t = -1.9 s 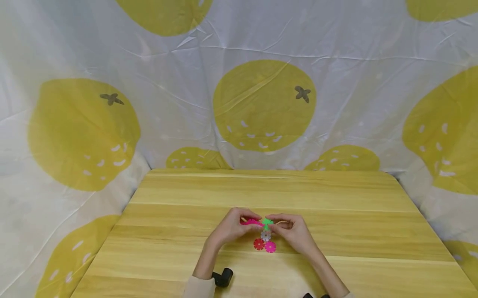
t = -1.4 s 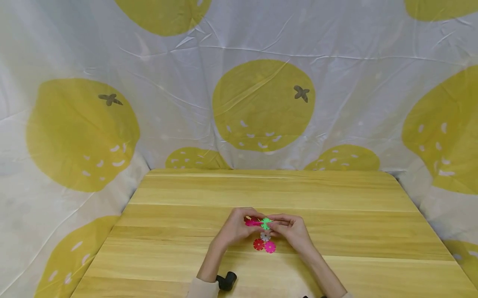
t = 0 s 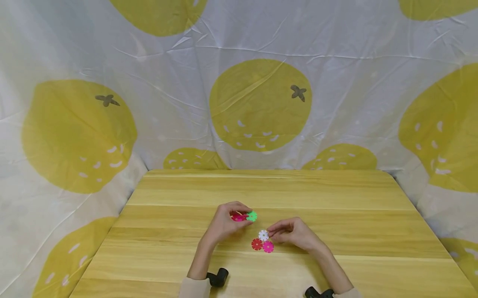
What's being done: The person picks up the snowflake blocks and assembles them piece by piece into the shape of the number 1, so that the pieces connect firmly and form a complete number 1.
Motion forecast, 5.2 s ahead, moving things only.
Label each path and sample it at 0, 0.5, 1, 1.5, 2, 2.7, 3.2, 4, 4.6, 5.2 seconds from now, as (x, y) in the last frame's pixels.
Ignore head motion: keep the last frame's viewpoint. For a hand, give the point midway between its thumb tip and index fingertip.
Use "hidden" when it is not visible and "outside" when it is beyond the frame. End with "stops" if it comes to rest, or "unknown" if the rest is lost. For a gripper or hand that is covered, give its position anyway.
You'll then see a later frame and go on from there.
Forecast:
pink and green snowflake block chain: (240, 218) (240, 218) (240, 220) (241, 220) (242, 220) (245, 222) (246, 223) stops
pink snowflake block: (268, 247) (268, 247) (269, 250) (269, 244) (269, 242) (269, 227) stops
left hand: (248, 218) (249, 220) (249, 221) (250, 222) (250, 222) (254, 225) (255, 226) stops
right hand: (265, 236) (264, 244) (262, 249) (262, 245) (262, 245) (264, 228) stops

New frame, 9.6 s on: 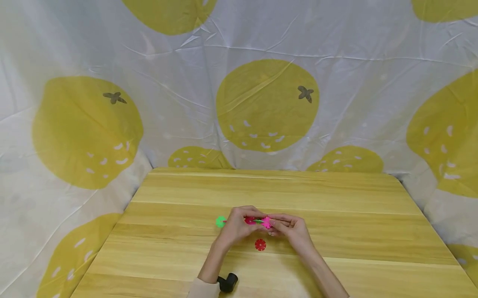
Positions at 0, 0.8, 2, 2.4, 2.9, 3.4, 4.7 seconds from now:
pink and green snowflake block chain: (249, 220) (240, 218) (242, 218) stops
pink snowflake block: (267, 223) (257, 218) (259, 220) (260, 221) (261, 223) stops

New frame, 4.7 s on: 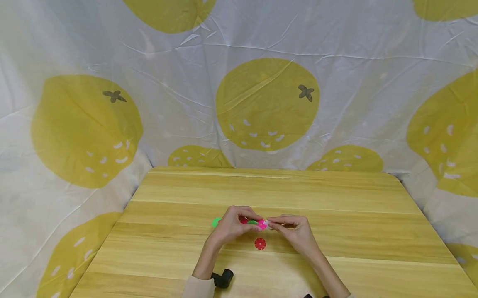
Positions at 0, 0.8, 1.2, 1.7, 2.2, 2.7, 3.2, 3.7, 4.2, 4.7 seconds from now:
pink snowflake block: (262, 224) (262, 224) (257, 223) (256, 222) (250, 220) (250, 221) (251, 221) (253, 221) stops
red snowflake block: (260, 243) (260, 243) (260, 243) (260, 243) (260, 243) (263, 242) (269, 222) stops
right hand: (265, 224) (264, 222) (264, 221) (263, 222) (257, 240) (258, 243) (265, 222) stops

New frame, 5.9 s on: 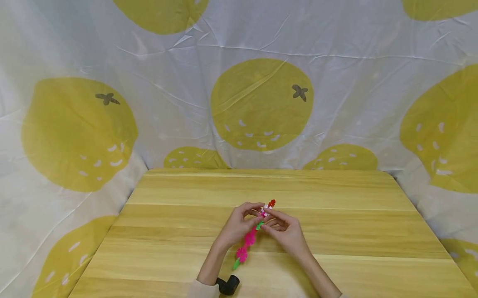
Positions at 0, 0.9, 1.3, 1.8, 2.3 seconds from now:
pink and green snowflake block chain: (252, 236) (260, 236) (265, 239) (266, 246) (266, 246)
left hand: (259, 212) (261, 220) (264, 223) (261, 229) (260, 229)
right hand: (258, 219) (264, 217) (264, 221) (263, 228) (263, 229)

